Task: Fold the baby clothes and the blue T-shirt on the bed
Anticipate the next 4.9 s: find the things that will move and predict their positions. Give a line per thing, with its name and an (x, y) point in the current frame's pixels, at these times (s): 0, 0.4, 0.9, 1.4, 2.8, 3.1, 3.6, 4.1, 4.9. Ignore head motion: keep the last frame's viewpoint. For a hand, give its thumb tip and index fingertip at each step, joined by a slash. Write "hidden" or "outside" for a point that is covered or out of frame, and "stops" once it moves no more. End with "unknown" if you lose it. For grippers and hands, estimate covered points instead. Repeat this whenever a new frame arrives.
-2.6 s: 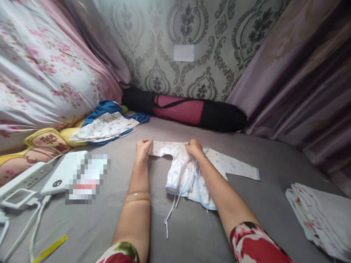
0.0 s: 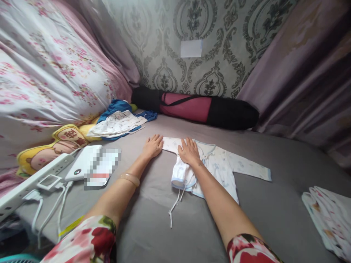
white baby wrap shirt with blue trim: (203, 165) (197, 167) (201, 168) (205, 171) stops
left hand: (163, 141)/(163, 137) (163, 142)/(163, 138) (161, 142)/(159, 141) (196, 186)/(196, 182) (210, 218)/(208, 214) (208, 213)/(204, 210) (175, 189)/(171, 177) (174, 185)/(175, 175) (170, 186)/(173, 183)
right hand: (180, 146)/(183, 139) (183, 141)/(184, 136) (206, 171)/(206, 177) (203, 192)/(204, 177) (201, 176)/(197, 166) (207, 174)/(202, 169) (236, 211)/(231, 194) (237, 208)/(233, 199) (241, 218)/(235, 214)

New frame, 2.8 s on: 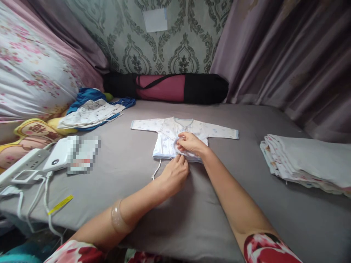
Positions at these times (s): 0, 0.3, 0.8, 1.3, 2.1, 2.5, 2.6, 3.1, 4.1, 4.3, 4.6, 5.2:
left hand: (188, 172)/(187, 171) (183, 167)/(181, 166) (156, 157)/(153, 150) (155, 155)/(156, 147) (152, 157)/(156, 155) (176, 157)/(182, 155) (180, 157)/(186, 157) (177, 155)/(183, 157) (183, 159)/(182, 156) (178, 153)/(173, 158) (164, 150)/(163, 152) (174, 128)/(178, 127)
right hand: (179, 143)/(176, 137) (183, 140)/(179, 137) (209, 163)/(205, 153) (210, 161)/(207, 156) (212, 167)/(209, 166) (214, 138)/(210, 137) (213, 138)/(208, 136) (213, 138)/(208, 138) (188, 144)/(194, 134) (187, 154)/(191, 142) (189, 175)/(187, 161) (185, 131)/(179, 130)

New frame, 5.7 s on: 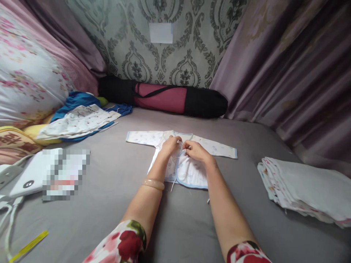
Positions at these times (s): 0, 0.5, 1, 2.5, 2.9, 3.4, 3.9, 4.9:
right hand: (188, 151)/(183, 150) (186, 148)/(183, 145) (192, 142)/(188, 140) (189, 144)/(185, 141) (188, 142)/(187, 138) (188, 142)/(190, 136) (186, 147)/(189, 139) (194, 163)/(193, 156)

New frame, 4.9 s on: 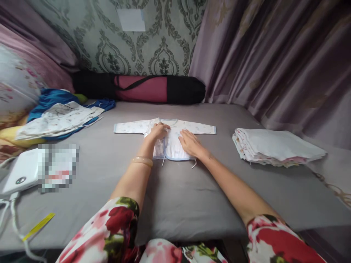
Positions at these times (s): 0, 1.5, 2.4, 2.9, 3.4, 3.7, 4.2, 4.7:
left hand: (165, 133)/(170, 129) (143, 155)/(143, 156) (140, 154)/(144, 150) (135, 149)/(137, 149) (149, 156)/(151, 159) (149, 157)/(150, 161) (149, 156)/(150, 161) (150, 157)/(152, 159)
right hand: (180, 141)/(179, 136) (143, 141)/(148, 133) (147, 171)/(147, 169) (164, 145)/(166, 135) (156, 131)/(157, 127) (152, 126)/(155, 122) (151, 123)/(153, 119) (160, 139)/(166, 131)

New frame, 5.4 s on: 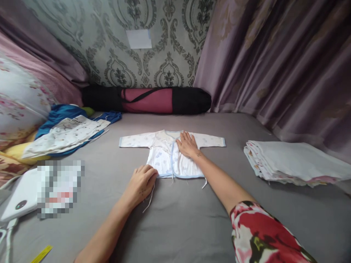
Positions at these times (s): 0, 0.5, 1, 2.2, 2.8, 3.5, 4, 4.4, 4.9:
left hand: (157, 174)/(158, 177) (156, 175)/(157, 176) (158, 173)/(157, 175) (190, 139)/(194, 137) (196, 144)/(194, 137) (199, 146)/(196, 137) unknown
right hand: (177, 139)/(181, 133) (174, 157)/(174, 146) (190, 137)/(187, 134) (224, 139)/(222, 138) (223, 139)/(223, 138) (214, 124)/(213, 124) (199, 126)/(200, 125) (186, 129)/(187, 128) (209, 122)/(203, 124)

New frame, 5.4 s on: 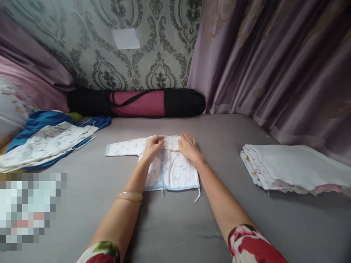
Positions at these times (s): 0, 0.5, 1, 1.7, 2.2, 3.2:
left hand: (164, 142)/(165, 138) (162, 145)/(164, 140) (161, 146)/(164, 144) (148, 134)/(149, 132) (146, 133)/(147, 132) (145, 135)/(144, 134)
right hand: (180, 141)/(181, 135) (177, 144)/(183, 137) (177, 145)/(183, 137) (174, 143)/(179, 136) (160, 147)/(163, 139) (150, 147)/(155, 140)

